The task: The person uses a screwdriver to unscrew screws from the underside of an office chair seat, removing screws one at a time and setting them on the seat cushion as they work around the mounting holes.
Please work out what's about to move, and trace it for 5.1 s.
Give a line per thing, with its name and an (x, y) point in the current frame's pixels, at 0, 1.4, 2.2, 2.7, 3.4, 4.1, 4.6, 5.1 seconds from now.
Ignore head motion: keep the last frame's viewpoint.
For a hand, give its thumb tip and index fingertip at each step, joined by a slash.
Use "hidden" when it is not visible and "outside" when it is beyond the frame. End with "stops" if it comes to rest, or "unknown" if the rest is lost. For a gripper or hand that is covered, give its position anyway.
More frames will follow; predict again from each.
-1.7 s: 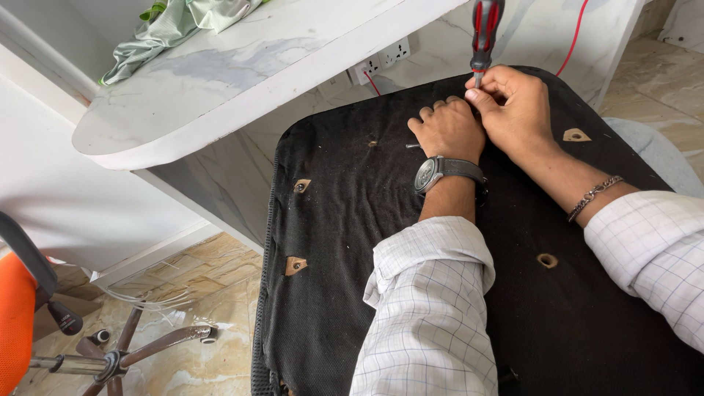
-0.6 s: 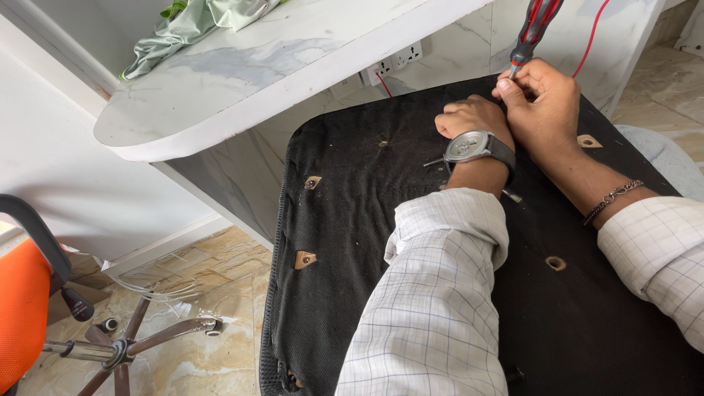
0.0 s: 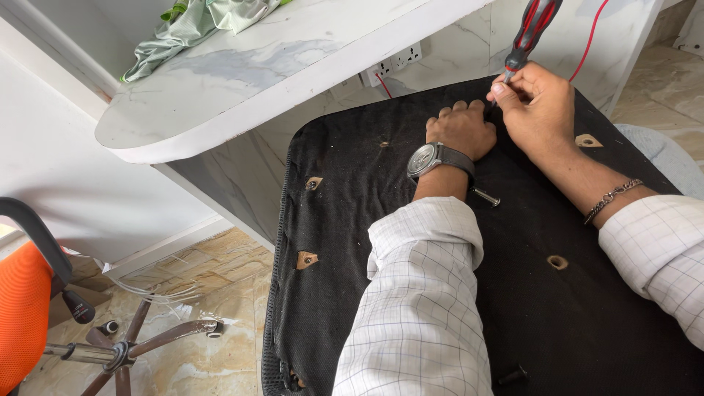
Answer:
red and black screwdriver: (521, 48) (514, 47) (430, 103) (444, 110) (422, 139) (452, 113) (378, 86) (335, 101)
black office chair seat: (506, 253) (506, 253) (461, 240) (467, 232) (477, 249) (478, 235) (474, 226) (467, 233)
left hand: (487, 126)/(476, 112) (461, 127)/(442, 142) (289, 201)/(276, 214) (307, 191)/(299, 199) (325, 128)/(314, 131) (327, 131)/(320, 124) (350, 161)/(333, 140) (342, 162)/(332, 161)
right hand: (497, 83)/(498, 85) (492, 74)/(495, 81) (409, 127)/(413, 134) (420, 136)/(429, 142) (409, 181)/(411, 189) (411, 142)/(411, 150) (355, 118)/(361, 121) (319, 146)/(329, 144)

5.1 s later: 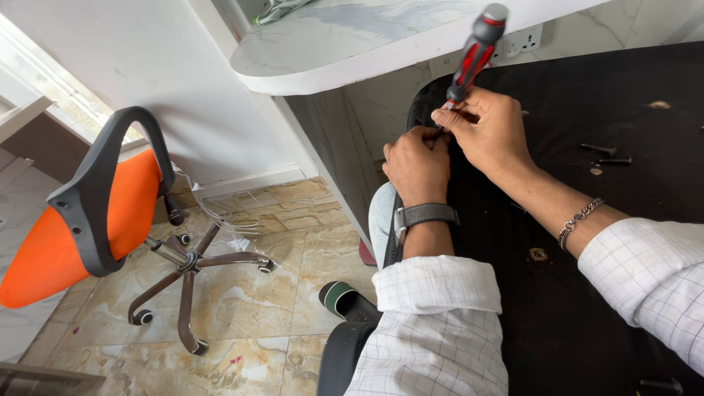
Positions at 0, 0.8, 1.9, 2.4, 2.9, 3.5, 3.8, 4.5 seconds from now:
red and black screwdriver: (468, 72) (433, 87) (436, 72) (433, 68) (424, 71) (415, 70) (447, 64) (456, 60)
left hand: (447, 138)/(436, 135) (436, 133)/(430, 138) (437, 135)/(434, 136) (438, 132)/(433, 139) (435, 129)/(434, 132) (434, 130)/(432, 141) (437, 133)/(438, 136) (442, 130)/(439, 137)
right hand: (437, 114)/(446, 115) (430, 124)/(441, 127) (432, 116)/(444, 115) (434, 119)/(442, 117) (434, 121)/(433, 122) (432, 119)/(435, 117) (436, 115)/(440, 115) (441, 111)/(447, 113)

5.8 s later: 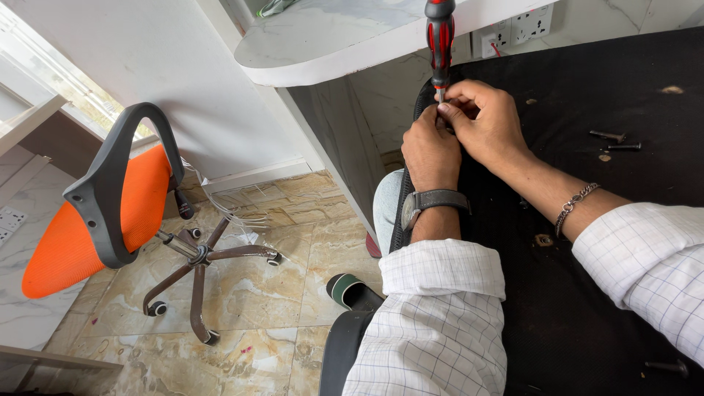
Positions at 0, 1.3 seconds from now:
red and black screwdriver: (440, 57) (466, 63)
left hand: (442, 112)/(440, 106) (452, 128)/(437, 130)

